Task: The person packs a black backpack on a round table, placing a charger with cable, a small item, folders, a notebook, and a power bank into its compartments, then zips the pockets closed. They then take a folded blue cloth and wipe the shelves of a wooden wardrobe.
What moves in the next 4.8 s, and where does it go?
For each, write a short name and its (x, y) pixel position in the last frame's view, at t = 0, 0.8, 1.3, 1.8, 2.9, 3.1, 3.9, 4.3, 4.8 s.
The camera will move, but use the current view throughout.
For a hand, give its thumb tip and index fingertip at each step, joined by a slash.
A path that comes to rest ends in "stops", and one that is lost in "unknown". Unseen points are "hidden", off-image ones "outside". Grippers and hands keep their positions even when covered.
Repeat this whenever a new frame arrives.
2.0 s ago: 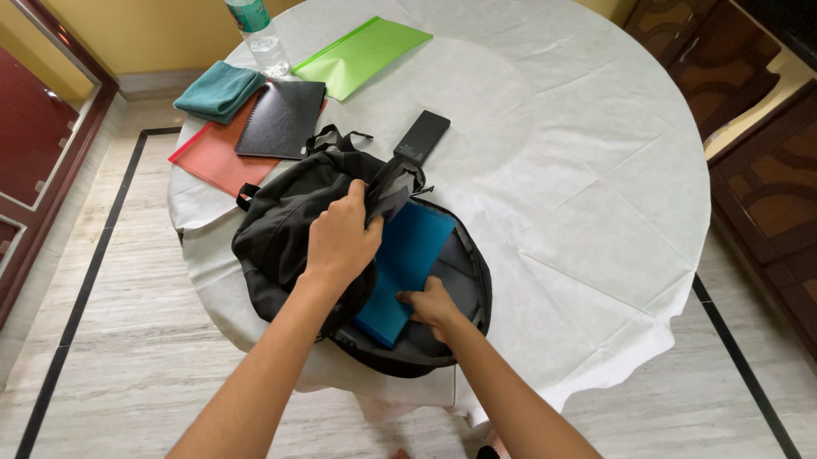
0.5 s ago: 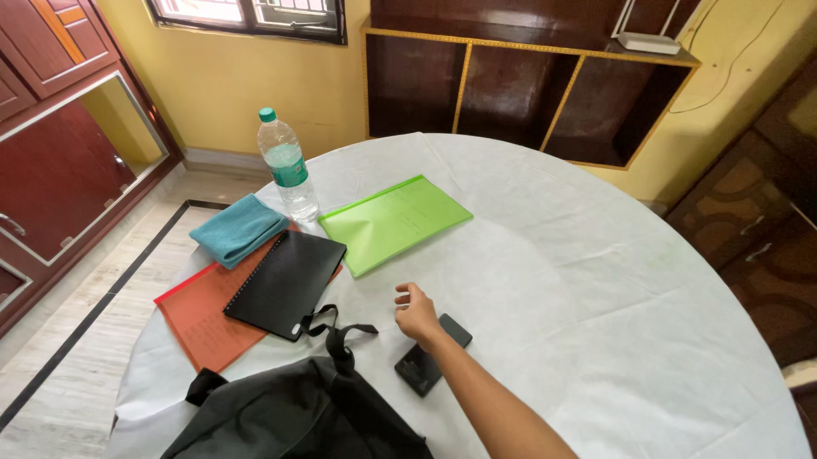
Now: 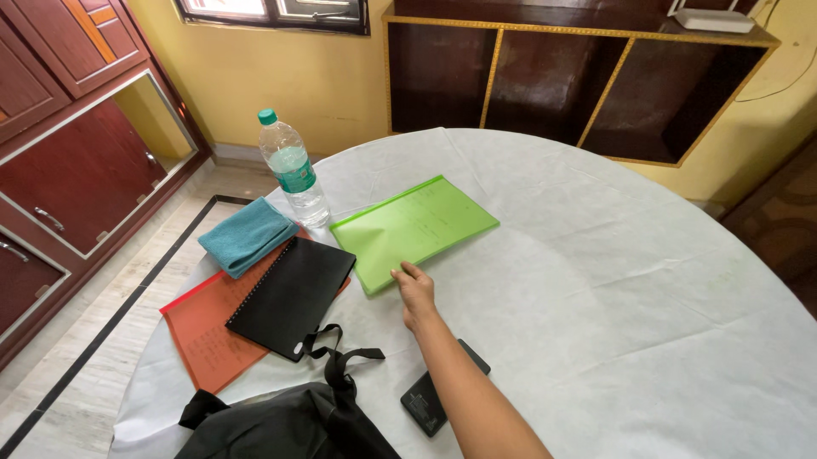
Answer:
green folder: (414, 232) (469, 294) (459, 439) outside outside outside outside outside hidden
right hand: (391, 264)/(403, 253) (514, 347)/(521, 321) outside outside outside outside outside outside outside

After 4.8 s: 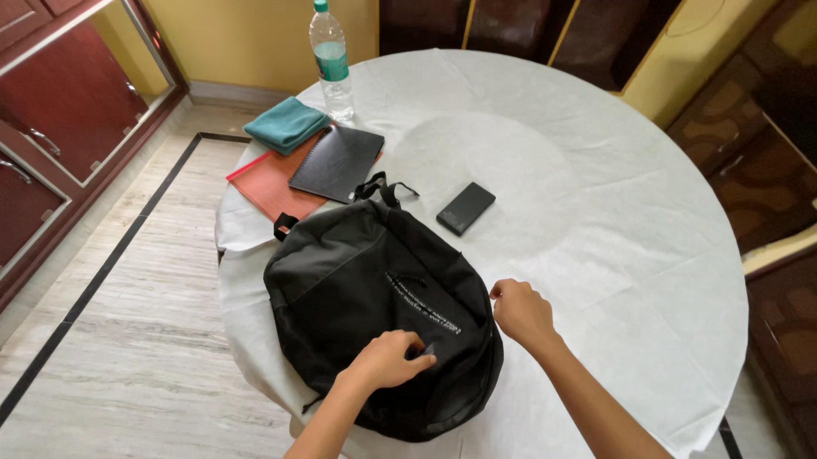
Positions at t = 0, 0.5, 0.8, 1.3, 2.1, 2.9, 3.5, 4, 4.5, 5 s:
orange folder: (278, 182) (278, 182) (278, 182) (278, 182) (278, 182) (316, 188) (333, 176) (301, 87) (386, 168) (464, 265)
black spiral notebook: (337, 163) (337, 163) (337, 163) (337, 163) (404, 132) (424, 165) stops
left hand: (432, 360)/(419, 347) (361, 260)/(359, 258) (309, 210)/(308, 213) (300, 191)/(282, 183) (375, 173)/(381, 153) (272, 212)/(244, 197) (280, 209)/(287, 192) (257, 160)/(263, 139) (356, 252)/(351, 235) (464, 384)/(421, 334)
right hand: (503, 300)/(496, 297) (446, 252)/(447, 246) (401, 230)/(405, 215) (378, 258)/(382, 224) (384, 275)/(390, 242) (380, 267)/(384, 232) (379, 264)/(384, 229) (373, 258)/(381, 225) (423, 245)/(420, 237) (505, 297)/(504, 293)

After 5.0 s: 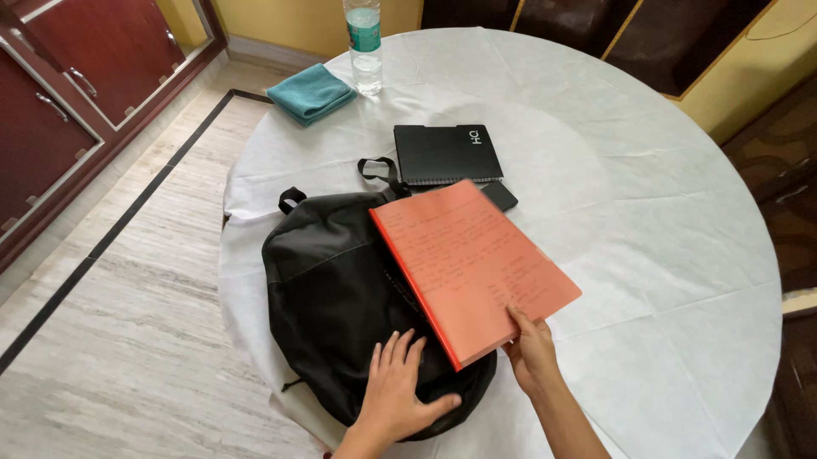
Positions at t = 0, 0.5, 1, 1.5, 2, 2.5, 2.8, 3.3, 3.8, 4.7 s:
black backpack: (364, 312) (364, 312) (364, 312) (364, 312) (365, 289) (368, 288) (359, 288) (359, 289) (361, 295) (371, 303)
orange folder: (470, 268) (463, 278) (463, 271) (446, 321) (499, 353) (583, 368) (548, 385) (448, 366) (424, 333) (417, 324)
left hand: (451, 389)/(415, 331) (422, 377)/(412, 338) (424, 379)/(417, 336) (407, 354)/(400, 323) (411, 387)/(422, 376) (385, 315)/(394, 303) (379, 313)/(372, 268) (360, 278)/(354, 243) (370, 292)/(365, 250) (375, 332)/(399, 276)
right hand: (509, 305)/(509, 299) (491, 333)/(496, 324) (481, 350)/(490, 334) (473, 370)/(477, 357) (505, 408)/(515, 392) (580, 432)/(580, 410) (565, 445)/(570, 419) (464, 396)/(468, 381) (451, 364)/(450, 348) (416, 333)/(409, 331)

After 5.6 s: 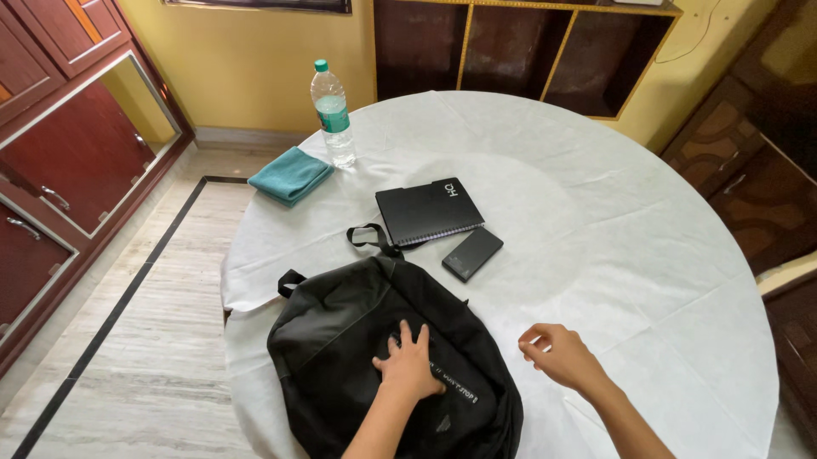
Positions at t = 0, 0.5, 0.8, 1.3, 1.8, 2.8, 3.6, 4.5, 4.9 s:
black spiral notebook: (429, 212) (429, 212) (428, 210) (431, 202) (437, 275) (416, 329) (419, 334) (410, 337) (412, 341)
left hand: (441, 392)/(422, 327) (419, 373)/(410, 339) (397, 389)/(394, 353) (406, 382)/(403, 353) (423, 408)/(409, 344) (372, 339)/(367, 332) (384, 316)/(381, 334) (374, 338)/(386, 331) (316, 350)/(305, 353)
right hand: (522, 343)/(523, 347) (491, 266)/(492, 250) (440, 249)/(434, 218) (435, 224)/(427, 211) (421, 308)/(426, 295) (469, 317)/(474, 310) (427, 373)/(422, 359) (511, 315)/(492, 328) (515, 308)/(496, 321)

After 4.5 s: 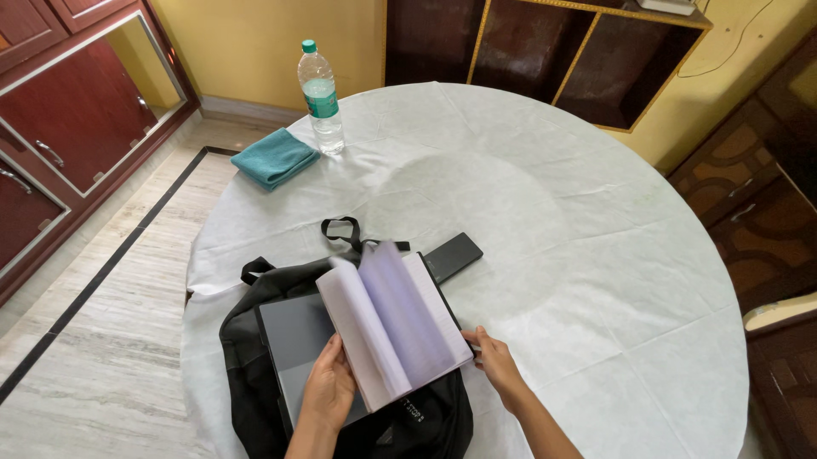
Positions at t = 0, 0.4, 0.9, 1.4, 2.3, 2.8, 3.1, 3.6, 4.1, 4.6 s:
black backpack: (345, 380) (345, 380) (345, 380) (345, 380) (333, 374) (329, 365) (327, 364) stops
black spiral notebook: (370, 338) (371, 342) (406, 328) (408, 323) (451, 389) (467, 422) (414, 429) (388, 404) (372, 385) (368, 365)
left hand: (335, 335)/(351, 327) (272, 341)/(264, 342) (357, 310)/(357, 301) (405, 370)/(406, 349) (373, 414)/(376, 407) (308, 317)/(312, 317) (370, 370)/(333, 333) (333, 342)/(319, 334) (345, 339)/(334, 329) (345, 347)/(334, 336)
right hand: (481, 326)/(462, 336) (486, 319)/(467, 329) (466, 322)/(458, 324) (446, 350)/(447, 329) (513, 408)/(492, 402) (531, 432)/(507, 430) (463, 449)/(451, 427) (430, 428)/(425, 403) (402, 409)/(402, 387) (383, 383)/(376, 385)

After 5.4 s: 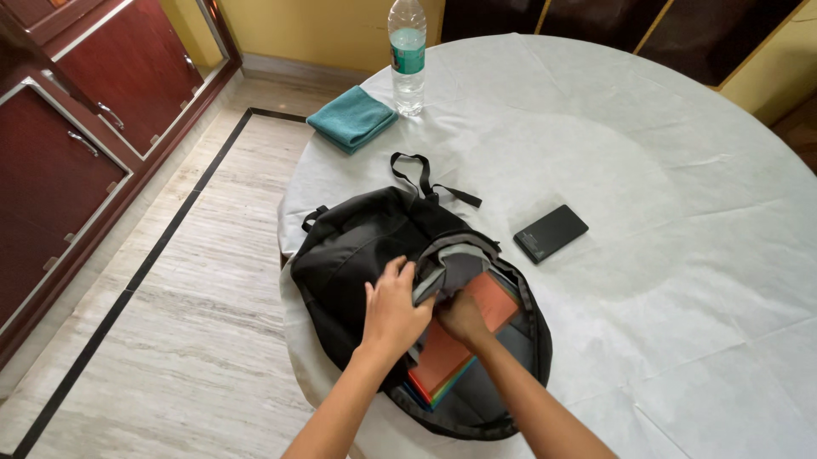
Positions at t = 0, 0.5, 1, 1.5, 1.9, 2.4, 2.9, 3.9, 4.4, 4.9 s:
black power bank: (550, 233) (550, 233) (521, 224) (519, 220) (547, 237) (561, 343) (522, 362) (427, 329) (403, 316) hidden
left hand: (432, 292)/(414, 265) (439, 321)/(425, 299) (431, 329)/(417, 299) (430, 328)/(413, 296) (427, 323)/(409, 291) (434, 337)/(419, 302) (409, 291)/(399, 276) (408, 265)/(396, 253) (408, 274)/(399, 260) (412, 280)/(403, 270)
right hand: (434, 301)/(436, 303) (544, 247)/(559, 243) (506, 249)/(530, 206) (508, 244)/(535, 219) (560, 233)/(533, 243) (564, 346)/(542, 325) (523, 397)/(526, 347) (439, 343)/(442, 323) (407, 325)/(412, 309) (415, 310)/(402, 303)

